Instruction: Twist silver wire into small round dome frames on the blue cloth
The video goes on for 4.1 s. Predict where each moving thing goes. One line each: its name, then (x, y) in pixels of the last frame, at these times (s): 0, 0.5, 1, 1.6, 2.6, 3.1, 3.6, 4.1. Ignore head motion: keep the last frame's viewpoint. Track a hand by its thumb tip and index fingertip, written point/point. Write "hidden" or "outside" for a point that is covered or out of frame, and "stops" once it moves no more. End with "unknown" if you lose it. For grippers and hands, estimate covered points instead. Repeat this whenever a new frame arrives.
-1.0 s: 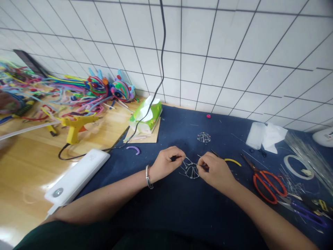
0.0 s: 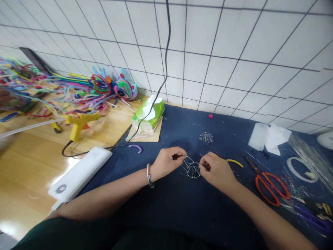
silver wire dome frame: (193, 169) (192, 168) (195, 160) (193, 162) (192, 163) stops
right hand: (205, 165)/(204, 168) (206, 165)/(204, 167) (207, 159)/(206, 160) (204, 159)/(204, 162) stops

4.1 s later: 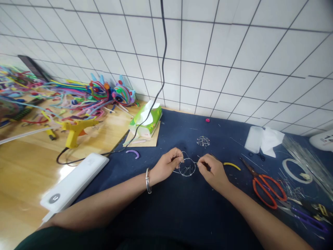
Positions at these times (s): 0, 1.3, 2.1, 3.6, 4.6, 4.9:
left hand: (182, 158)/(183, 160) (184, 162)/(184, 163) (184, 162)/(184, 165) (183, 172)/(183, 172) (186, 168)/(186, 169) (186, 166)/(186, 168)
right hand: (201, 164)/(201, 168) (201, 164)/(197, 163) (192, 174)/(195, 178) (195, 171)/(197, 174) (193, 173)/(195, 176) (193, 173)/(194, 177)

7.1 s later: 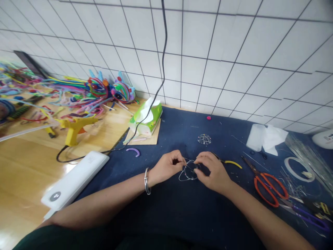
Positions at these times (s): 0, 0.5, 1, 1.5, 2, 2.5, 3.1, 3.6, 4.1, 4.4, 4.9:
silver wire dome frame: (189, 170) (190, 170) (192, 176) (192, 178) (191, 179) (190, 179) (191, 182) (192, 181) (190, 177) (188, 180) (187, 180)
left hand: (183, 164)/(182, 165) (181, 165)/(184, 165) (184, 170)/(186, 170) (187, 169)/(188, 169) (189, 170)/(187, 169) (188, 169)/(186, 168) (189, 175)/(188, 174) (189, 176)/(190, 175) (189, 171)/(189, 172) stops
right hand: (199, 169)/(196, 164) (196, 171)/(194, 171) (194, 168)/(196, 168) (196, 166)/(197, 169) (195, 167)/(195, 170) (201, 162)/(199, 165) (194, 170)/(190, 173) (197, 171)/(193, 167) (198, 168)/(194, 164) (197, 166)/(195, 166) (197, 170)/(196, 171)

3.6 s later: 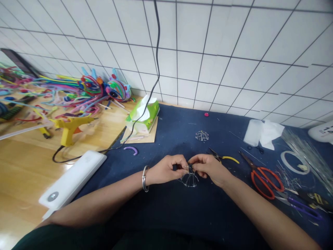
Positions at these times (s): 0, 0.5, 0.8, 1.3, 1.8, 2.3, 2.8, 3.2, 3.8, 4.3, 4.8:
yellow-handled pliers: (222, 160) (222, 160) (222, 160) (222, 160) (222, 160) (222, 160) (222, 160) (222, 160) (221, 164) (202, 181) (204, 180)
left hand: (186, 172)/(187, 171) (186, 168)/(186, 168) (187, 167)/(186, 166) (186, 165)/(186, 165) (187, 166)/(186, 167) (185, 169)/(186, 167) (184, 169)/(186, 168) (184, 170)/(184, 168) (184, 168)/(184, 166) (183, 166)/(184, 166) (181, 167)/(184, 167)
right hand: (194, 167)/(191, 163) (196, 164)/(192, 160) (195, 162)/(192, 162) (194, 166)/(194, 167) (195, 168)/(193, 170) (195, 165)/(195, 167) (194, 164)/(193, 165) (202, 159)/(199, 157) (220, 167)/(218, 158) (202, 185)/(201, 177) (206, 180)/(205, 175)

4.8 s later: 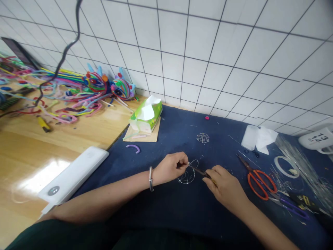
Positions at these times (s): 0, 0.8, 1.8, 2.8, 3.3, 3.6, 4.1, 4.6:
silver wire dome frame: (187, 173) (189, 180) (192, 178) (194, 177) (195, 177) (195, 175) (194, 177) (193, 184)
yellow-handled pliers: (208, 177) (212, 180) (212, 178) (213, 180) (212, 180) (214, 179) (216, 179) (213, 180)
left hand: (184, 166)/(187, 166) (185, 171)/(190, 175) (187, 173)/(191, 176) (188, 174)/(190, 178) (187, 175)/(190, 179) (188, 174)/(190, 177) (188, 174)/(190, 178) (189, 177)/(192, 179)
right hand: (207, 179)/(206, 174) (210, 182)/(210, 180) (210, 183)/(210, 173) (211, 183)/(210, 177) (210, 185)/(210, 180) (211, 183)/(212, 180) (214, 180)/(213, 177) (211, 183)/(209, 177)

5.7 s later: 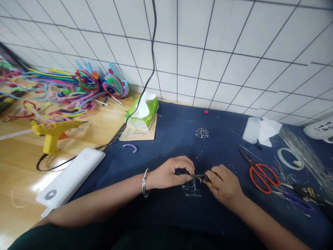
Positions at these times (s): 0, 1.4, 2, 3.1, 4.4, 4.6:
silver wire dome frame: (190, 185) (189, 181) (188, 184) (187, 175) (188, 167) (187, 166)
yellow-handled pliers: (210, 181) (209, 181) (208, 181) (215, 175) (224, 158) (224, 158)
left hand: (190, 178)/(195, 177) (187, 174)/(188, 177) (185, 174)/(186, 179) (186, 166)/(186, 168) (185, 162)/(186, 157) (185, 162)/(185, 157)
right hand: (209, 179)/(206, 175) (208, 184)/(209, 177) (209, 183)/(207, 178) (209, 174)/(210, 176) (196, 154)/(195, 156) (196, 155)/(194, 157)

